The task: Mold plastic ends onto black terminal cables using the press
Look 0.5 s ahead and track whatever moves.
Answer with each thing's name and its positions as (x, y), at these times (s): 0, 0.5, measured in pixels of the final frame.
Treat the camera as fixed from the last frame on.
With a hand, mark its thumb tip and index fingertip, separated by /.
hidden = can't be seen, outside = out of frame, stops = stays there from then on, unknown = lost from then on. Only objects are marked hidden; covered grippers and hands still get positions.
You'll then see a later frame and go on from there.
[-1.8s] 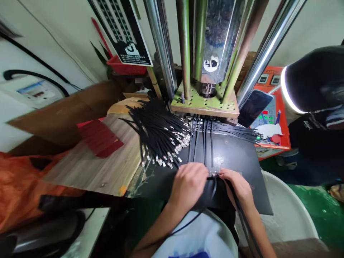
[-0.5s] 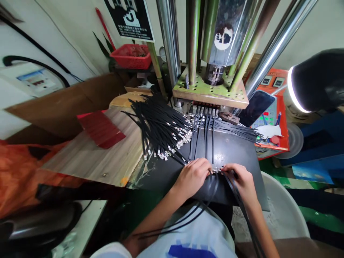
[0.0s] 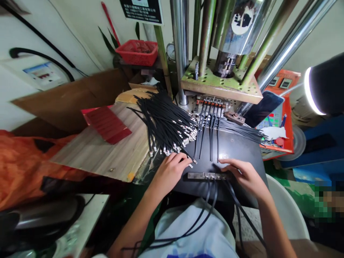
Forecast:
left hand: (186, 164)/(191, 163) (153, 200)/(157, 198)
right hand: (226, 166)/(218, 165) (195, 159)/(191, 158)

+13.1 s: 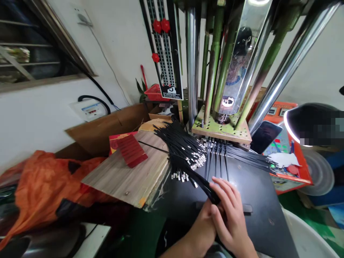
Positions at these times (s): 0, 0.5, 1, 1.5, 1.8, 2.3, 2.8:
slotted metal jig bar: (245, 209) (245, 209) (229, 206) (228, 204) (225, 203) (224, 205) (225, 206)
bundle of black terminal cables: (200, 181) (187, 198) (203, 243) (213, 254) (206, 239) (204, 235) (205, 233)
left hand: (221, 206)/(228, 209) (193, 206)/(196, 224) (221, 212)/(226, 215) (220, 207)/(224, 215) (217, 209)/(223, 208) (217, 207)/(219, 216) (213, 206)/(218, 215)
right hand: (213, 210)/(209, 191) (263, 209)/(256, 207) (240, 219)/(238, 224) (236, 218)/(229, 218) (233, 212)/(227, 213) (234, 213)/(227, 212) (238, 210)/(234, 211)

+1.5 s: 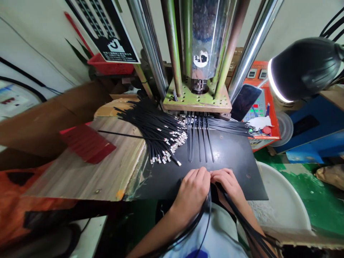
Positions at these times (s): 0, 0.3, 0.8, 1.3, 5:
slotted metal jig bar: (210, 174) (207, 174) (207, 176) (208, 176) (245, 178)
bundle of black terminal cables: (198, 219) (191, 210) (189, 206) (190, 204) hidden
left hand: (202, 179)/(207, 184) (200, 181)/(206, 179) (200, 180)/(202, 187) (196, 180)/(201, 186) (236, 140)/(238, 134)
right hand: (218, 184)/(212, 186) (215, 180)/(210, 182) (216, 180)/(209, 181) (219, 177)/(216, 178) (239, 178)/(237, 180)

